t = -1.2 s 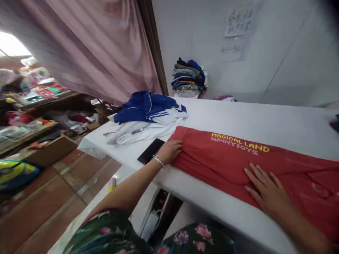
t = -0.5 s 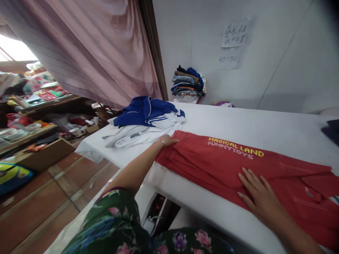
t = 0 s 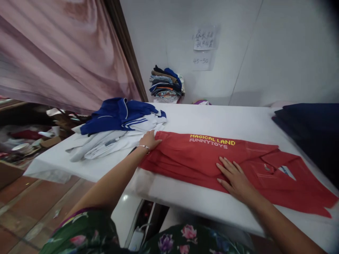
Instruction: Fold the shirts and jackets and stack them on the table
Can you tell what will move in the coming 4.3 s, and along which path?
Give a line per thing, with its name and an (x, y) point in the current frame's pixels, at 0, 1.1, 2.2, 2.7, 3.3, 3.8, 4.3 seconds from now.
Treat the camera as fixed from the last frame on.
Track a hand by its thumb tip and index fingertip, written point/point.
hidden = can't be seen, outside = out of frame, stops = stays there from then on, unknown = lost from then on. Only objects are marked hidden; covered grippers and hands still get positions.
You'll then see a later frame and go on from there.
red polo shirt with lettering: (228, 162) (204, 156) (204, 158) (204, 157) (208, 160) (218, 162) (226, 164)
left hand: (163, 140)/(155, 132) (172, 146)/(169, 138) (173, 147)/(170, 139) (173, 147)/(170, 139) (173, 146)/(170, 139) (169, 155)/(174, 144) (164, 153)/(174, 145)
right hand: (219, 179)/(215, 164) (254, 148)/(263, 144) (236, 184)/(237, 168) (276, 193)/(282, 179) (227, 174)/(223, 159) (219, 178)/(216, 162) (216, 175)/(212, 169)

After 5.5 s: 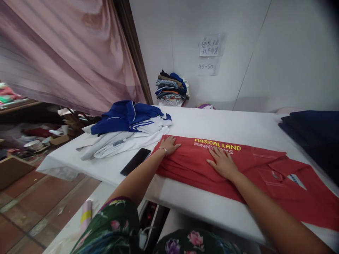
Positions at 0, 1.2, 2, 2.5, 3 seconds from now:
red polo shirt with lettering: (233, 166) (212, 166) (231, 167) stops
left hand: (181, 144)/(177, 139) (187, 143)/(182, 136) (170, 144)/(160, 141) (168, 141)/(166, 146) (169, 142)/(167, 144)
right hand: (207, 160)/(209, 150) (256, 155)/(258, 149) (237, 158)/(233, 148) (208, 170)/(205, 159) (208, 170)/(205, 159)

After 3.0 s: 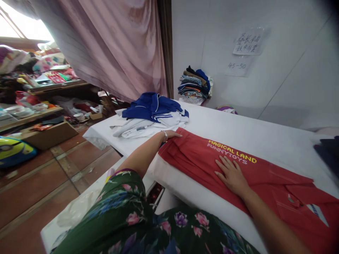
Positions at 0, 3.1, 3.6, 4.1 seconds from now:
red polo shirt with lettering: (241, 174) (274, 189) (284, 192) (284, 197)
left hand: (184, 137)/(182, 139) (241, 168)/(235, 151) (261, 178)/(254, 157) (267, 189)/(259, 168)

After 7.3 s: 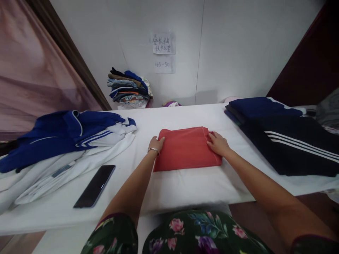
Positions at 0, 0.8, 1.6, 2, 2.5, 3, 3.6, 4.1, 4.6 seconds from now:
right hand: (206, 142)/(206, 135) (191, 137)/(193, 131) (200, 138)/(201, 132) (210, 152)/(212, 145) (207, 147)/(211, 139) (207, 144)/(210, 136) (205, 144)/(207, 135) (188, 135)/(193, 129) (192, 136)/(194, 134)

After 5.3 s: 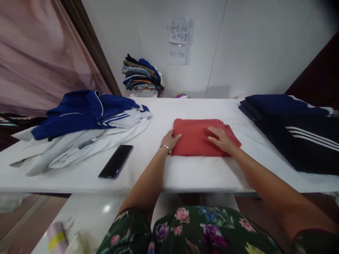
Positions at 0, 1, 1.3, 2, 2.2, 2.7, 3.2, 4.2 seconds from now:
left hand: (181, 135)/(174, 130) (175, 153)/(178, 142) (172, 155)/(173, 150) (173, 155)/(172, 155) (171, 156)/(171, 156) (175, 119)/(176, 118) (178, 118)/(180, 119) (183, 120)/(180, 118)
right hand: (209, 138)/(207, 129) (229, 153)/(223, 141) (231, 153)/(223, 143) (233, 154)/(225, 144) (236, 154)/(227, 142) (212, 121)/(211, 118) (209, 122)/(210, 122) (210, 120)/(210, 120)

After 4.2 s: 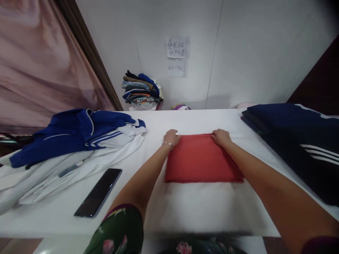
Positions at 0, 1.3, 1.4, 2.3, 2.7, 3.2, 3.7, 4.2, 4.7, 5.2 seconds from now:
left hand: (181, 137)/(178, 134) (181, 154)/(174, 145) (178, 154)/(171, 146) (189, 161)/(182, 150) (174, 153)/(169, 148) (176, 157)/(169, 152) (172, 143)/(169, 144) (176, 136)/(174, 139) (174, 133)/(172, 138) (173, 136)/(172, 139)
right hand: (211, 135)/(211, 135) (209, 144)/(210, 140) (211, 143)/(210, 141) (220, 159)/(221, 149) (238, 159)/(241, 152) (241, 161)/(235, 156) (216, 169)/(216, 158) (216, 170)/(215, 158) (219, 137)/(219, 132) (216, 137)/(217, 139)

